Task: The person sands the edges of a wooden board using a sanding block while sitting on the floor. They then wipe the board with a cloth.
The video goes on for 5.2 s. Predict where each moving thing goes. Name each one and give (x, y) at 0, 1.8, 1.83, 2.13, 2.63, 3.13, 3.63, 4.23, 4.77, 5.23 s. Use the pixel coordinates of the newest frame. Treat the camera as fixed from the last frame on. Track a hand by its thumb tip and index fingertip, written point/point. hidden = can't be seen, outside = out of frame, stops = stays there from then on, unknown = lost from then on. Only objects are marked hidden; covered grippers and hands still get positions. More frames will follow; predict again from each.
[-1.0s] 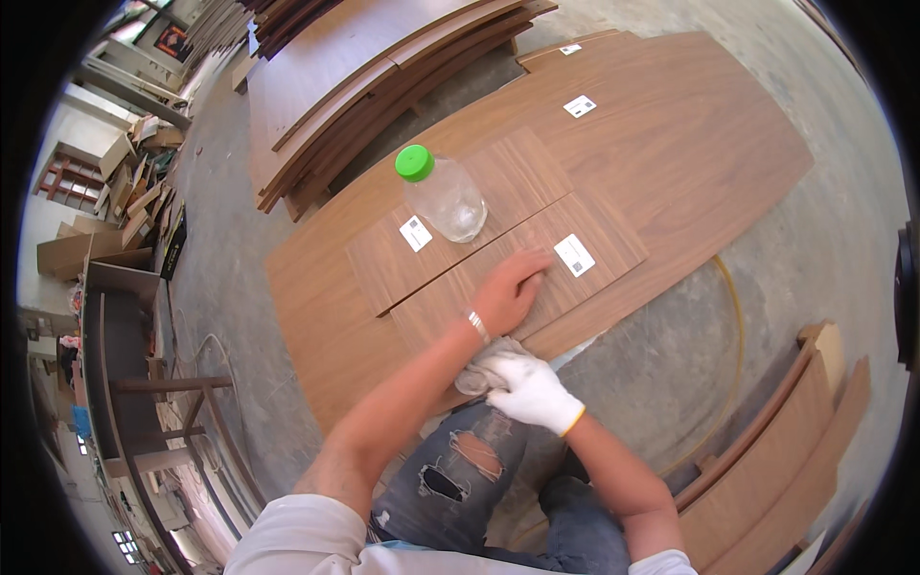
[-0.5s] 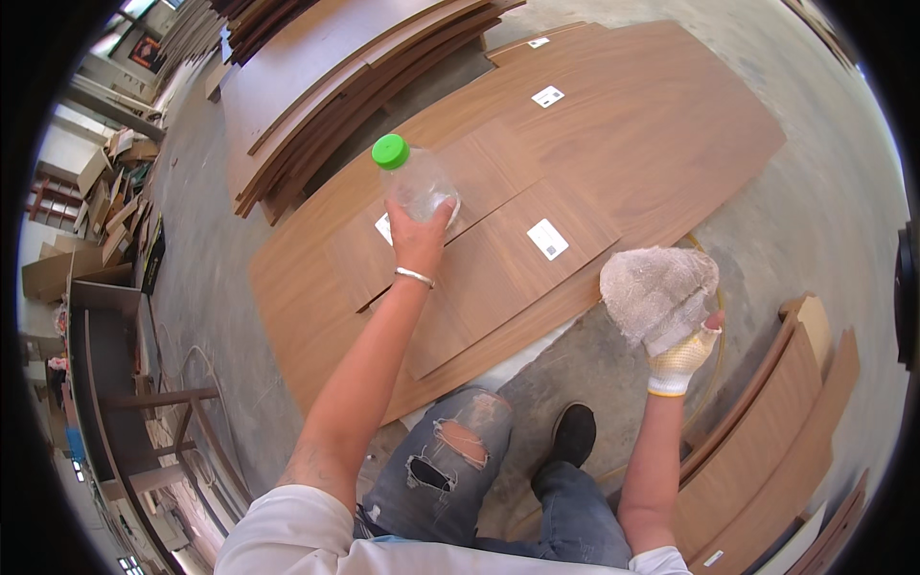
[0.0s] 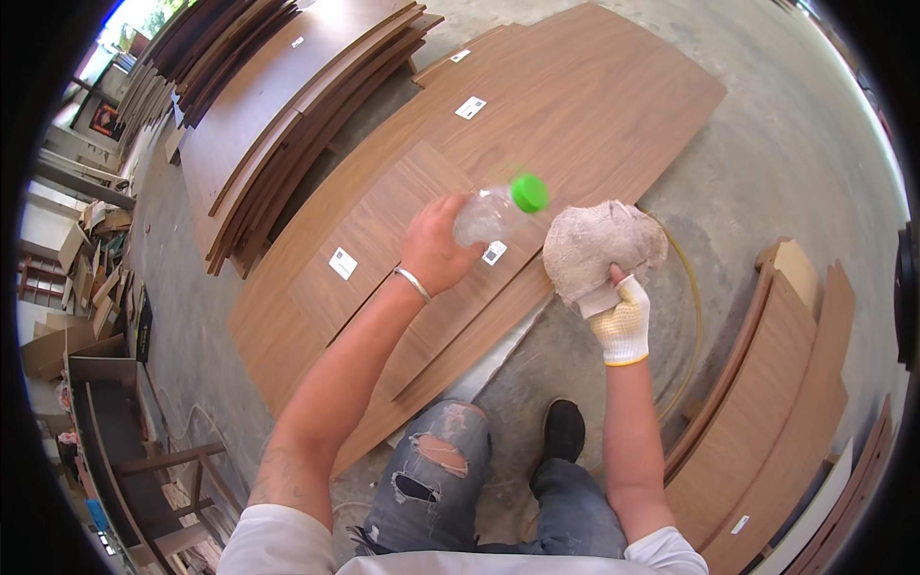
clear plastic bottle with green cap: (494, 214) (357, 296) (335, 290) (244, 336) (250, 330) stops
beige wiping cloth: (599, 252) (487, 303) (485, 300) (526, 278) (609, 257) (537, 214) (395, 175) (394, 390) (479, 191) (494, 317)
left hand: (476, 238)/(466, 202) (344, 318)/(327, 294) (329, 316)/(307, 295) (264, 326)/(248, 326) (383, 305)/(350, 276) (405, 305)/(372, 271) (417, 307)/(386, 274) (442, 438)/(454, 428) (358, 341)/(352, 314) (354, 313)/(347, 287)
right hand: (614, 268)/(613, 240) (549, 302)/(508, 280) (545, 308)/(504, 284) (565, 292)/(538, 270) (640, 269)/(624, 251) (534, 240)/(543, 209) (394, 203)/(388, 173) (413, 404)/(385, 394) (478, 217)/(477, 181) (506, 338)/(495, 318)

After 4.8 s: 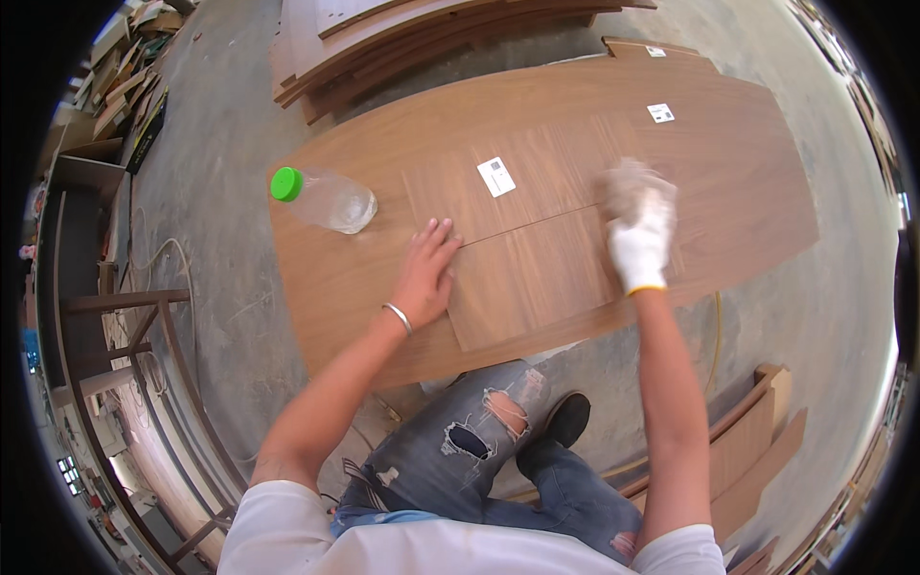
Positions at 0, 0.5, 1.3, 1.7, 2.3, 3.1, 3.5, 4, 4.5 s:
beige wiping cloth: (635, 194) (591, 307) (670, 366) (664, 367) (668, 375) (664, 379) (660, 379) (471, 354) (630, 229)
small wooden panel with label: (558, 276) (558, 276) (576, 304) (564, 260) (568, 297) stops
small wooden panel with label: (529, 175) (529, 175) (529, 175) (529, 175) (536, 166) (531, 149) (529, 191) (547, 204) (547, 204)
left hand: (446, 264)/(458, 235) (449, 231)/(457, 200) (539, 344)/(560, 292) (530, 220)/(516, 208) (504, 217)/(496, 145) (495, 105)/(504, 91) (485, 143)/(491, 132) (527, 244)/(520, 191) (536, 256)/(542, 206)
right hand: (622, 214)/(639, 185) (592, 331)/(591, 309) (673, 381)/(684, 369) (669, 382)/(681, 368) (676, 390)/(685, 374) (677, 398)/(680, 383) (677, 397)/(676, 382) (480, 376)/(472, 353) (607, 258)/(616, 237)

